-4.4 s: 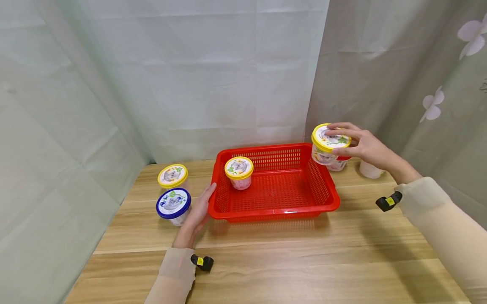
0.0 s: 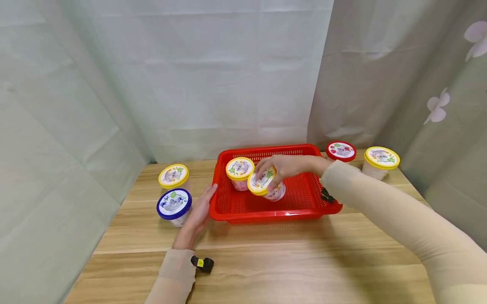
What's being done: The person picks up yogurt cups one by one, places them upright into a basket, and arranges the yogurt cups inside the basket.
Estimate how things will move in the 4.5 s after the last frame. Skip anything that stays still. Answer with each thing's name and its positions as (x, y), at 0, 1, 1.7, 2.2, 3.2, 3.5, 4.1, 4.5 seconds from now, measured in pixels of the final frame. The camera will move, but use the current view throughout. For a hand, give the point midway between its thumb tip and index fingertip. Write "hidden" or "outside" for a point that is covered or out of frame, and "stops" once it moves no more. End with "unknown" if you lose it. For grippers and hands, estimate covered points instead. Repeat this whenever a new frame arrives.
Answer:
yogurt cup with yellow lid: (266, 183) (265, 191) (266, 192) (260, 192) (244, 195) stops
right hand: (253, 187) (254, 193) (258, 190) (252, 192) (237, 195) (234, 195) (235, 190) (250, 166)

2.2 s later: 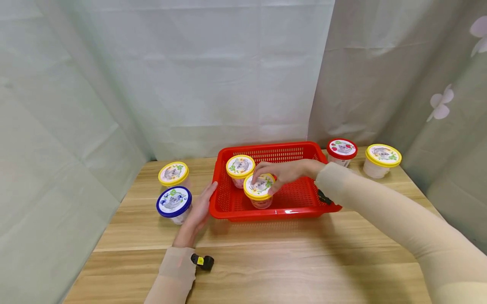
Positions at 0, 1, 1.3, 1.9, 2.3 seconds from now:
yogurt cup with yellow lid: (260, 190) (244, 194) stops
right hand: (252, 190) (237, 194) (234, 193) (235, 188) (250, 164)

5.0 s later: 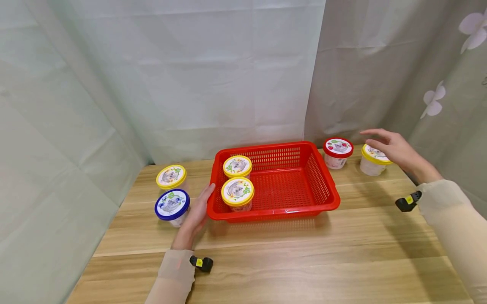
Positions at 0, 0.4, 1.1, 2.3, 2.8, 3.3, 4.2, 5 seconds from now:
yogurt cup with yellow lid: (375, 160) (375, 160) (375, 160) (375, 160) (375, 160) (375, 159) (379, 157) (384, 150)
right hand: (356, 138) (364, 140) (372, 146) (370, 152) (367, 154) (366, 155) (369, 152) (373, 144)

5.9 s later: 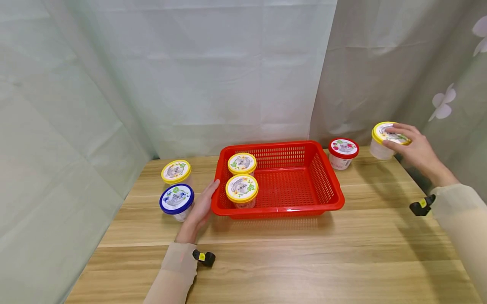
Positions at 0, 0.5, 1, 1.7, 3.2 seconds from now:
yogurt cup with yellow lid: (388, 140) (384, 136) (379, 134) (368, 132) (342, 130)
right hand: (377, 135) (374, 132) (369, 130) (359, 128) (333, 126)

